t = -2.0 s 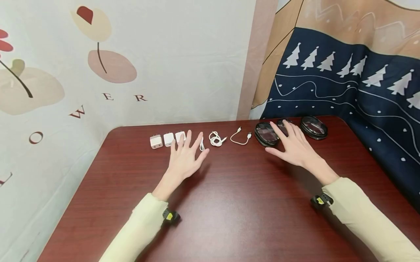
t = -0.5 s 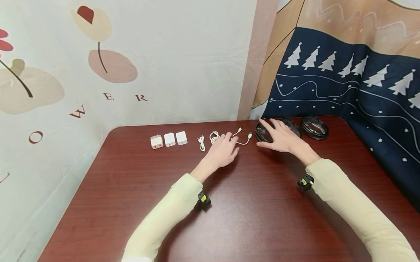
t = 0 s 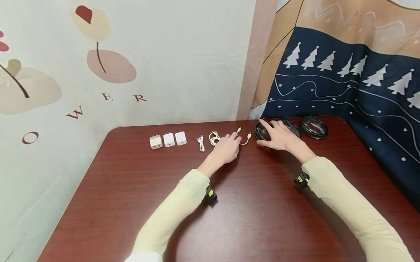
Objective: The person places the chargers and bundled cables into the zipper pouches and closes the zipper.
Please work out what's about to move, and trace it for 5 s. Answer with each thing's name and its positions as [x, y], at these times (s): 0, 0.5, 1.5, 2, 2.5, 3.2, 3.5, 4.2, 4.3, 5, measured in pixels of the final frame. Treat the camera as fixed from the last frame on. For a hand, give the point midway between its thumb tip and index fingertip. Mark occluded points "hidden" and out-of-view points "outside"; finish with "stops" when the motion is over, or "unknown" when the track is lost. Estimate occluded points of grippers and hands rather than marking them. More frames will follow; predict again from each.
clear oval zipper pouch with black trim: [265, 132] [264, 133] [266, 133] [266, 134] [266, 134] [263, 136] [260, 137] [255, 139] [253, 140] [248, 141]
left hand: [233, 143] [230, 144] [229, 146] [227, 144] [229, 139] [226, 137] [227, 135] [226, 132] [227, 133] [233, 139]
right hand: [254, 130] [257, 133] [260, 129] [262, 127] [262, 126] [258, 127] [255, 128] [248, 130] [247, 131] [241, 133]

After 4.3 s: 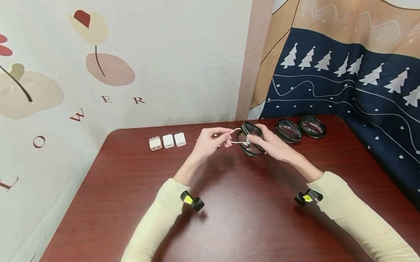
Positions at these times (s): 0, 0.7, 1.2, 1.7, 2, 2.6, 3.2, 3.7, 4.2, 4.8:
short white USB cable: [239, 137] [242, 142] [243, 143] [243, 146] [244, 146] [245, 142] [247, 141] [246, 141] stops
left hand: [226, 134] [232, 140] [230, 143] [231, 140] [230, 137] [216, 133] [197, 133] [183, 135] [177, 136] [175, 140]
right hand: [246, 131] [239, 134] [238, 134] [239, 133] [240, 131] [245, 127] [248, 126] [247, 127] stops

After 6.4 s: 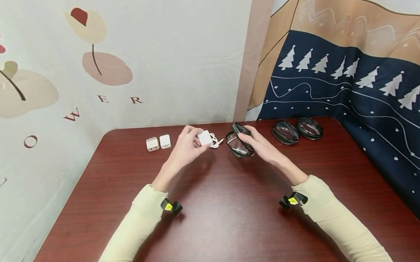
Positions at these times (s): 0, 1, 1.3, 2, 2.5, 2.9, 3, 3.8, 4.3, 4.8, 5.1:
clear oval zipper pouch with black trim: [240, 141] [233, 142] [231, 142] [231, 141] [231, 142] [231, 142] [231, 141] [229, 143] [226, 145] stops
white square charger: [205, 138] [225, 143] [226, 145] [228, 145] [228, 145] [228, 146] [228, 146] [231, 145] [229, 148] [226, 149] [225, 147]
left hand: [200, 140] [219, 144] [221, 146] [225, 145] [217, 140] [213, 137] [212, 136] [220, 141] [220, 145] stops
right hand: [235, 131] [226, 132] [224, 132] [225, 131] [227, 132] [227, 132] [226, 134] [220, 143] [217, 147] [217, 149] [222, 142]

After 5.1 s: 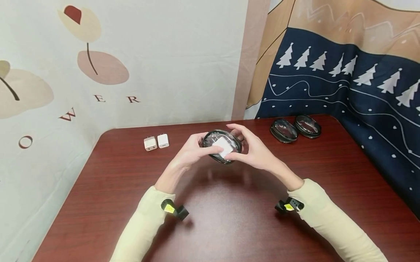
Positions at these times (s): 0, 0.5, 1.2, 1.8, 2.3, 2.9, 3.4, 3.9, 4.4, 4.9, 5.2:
clear oval zipper pouch with black trim: [222, 146] [218, 146] [216, 141] [217, 145] [219, 153] [221, 156] [218, 153] [217, 149] [220, 151] [223, 165] [224, 164]
white square charger: [223, 147] [220, 146] [219, 143] [220, 147] [221, 155] [223, 158] [219, 154] [218, 149] [220, 151] [224, 164] [224, 163]
left hand: [216, 146] [212, 144] [210, 139] [211, 144] [215, 154] [216, 156] [212, 153] [211, 147] [215, 150] [220, 164] [221, 161]
right hand: [221, 141] [231, 134] [231, 141] [231, 145] [230, 148] [231, 148] [235, 151] [233, 153] [234, 146] [230, 149] [230, 148]

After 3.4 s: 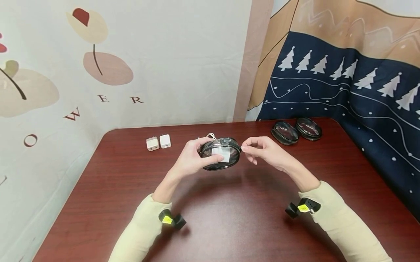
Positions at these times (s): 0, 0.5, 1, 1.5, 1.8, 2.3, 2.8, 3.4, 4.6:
clear oval zipper pouch with black trim: [220, 154] [219, 149] [222, 151] [225, 165] [225, 164] [220, 153] [219, 148] [215, 144] [225, 165]
white square charger: [221, 154] [220, 149] [222, 151] [226, 165] [226, 164] [221, 152] [221, 148] [216, 143] [225, 165]
left hand: [214, 153] [213, 147] [217, 151] [222, 164] [223, 161] [217, 148] [215, 143] [210, 139] [219, 163]
right hand: [237, 151] [235, 153] [236, 147] [231, 149] [232, 149] [234, 151] [234, 153] [225, 168] [235, 150]

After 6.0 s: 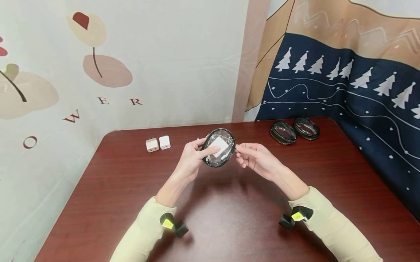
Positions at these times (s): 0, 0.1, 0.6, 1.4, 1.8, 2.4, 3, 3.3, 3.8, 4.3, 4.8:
clear oval zipper pouch with black trim: [219, 148] [219, 146] [222, 138] [237, 131] [244, 130] [246, 133] [249, 133] stops
white square charger: [219, 147] [219, 145] [222, 137] [239, 132] [245, 131] [248, 133] [250, 133] stops
left hand: [211, 145] [212, 144] [214, 138] [229, 133] [229, 131] [232, 136] [237, 137] [239, 138] [237, 137] [232, 141] [221, 141]
right hand: [230, 151] [230, 149] [230, 144] [245, 132] [250, 129] [251, 130] [254, 130] [256, 131] [257, 131] [261, 125] [269, 122]

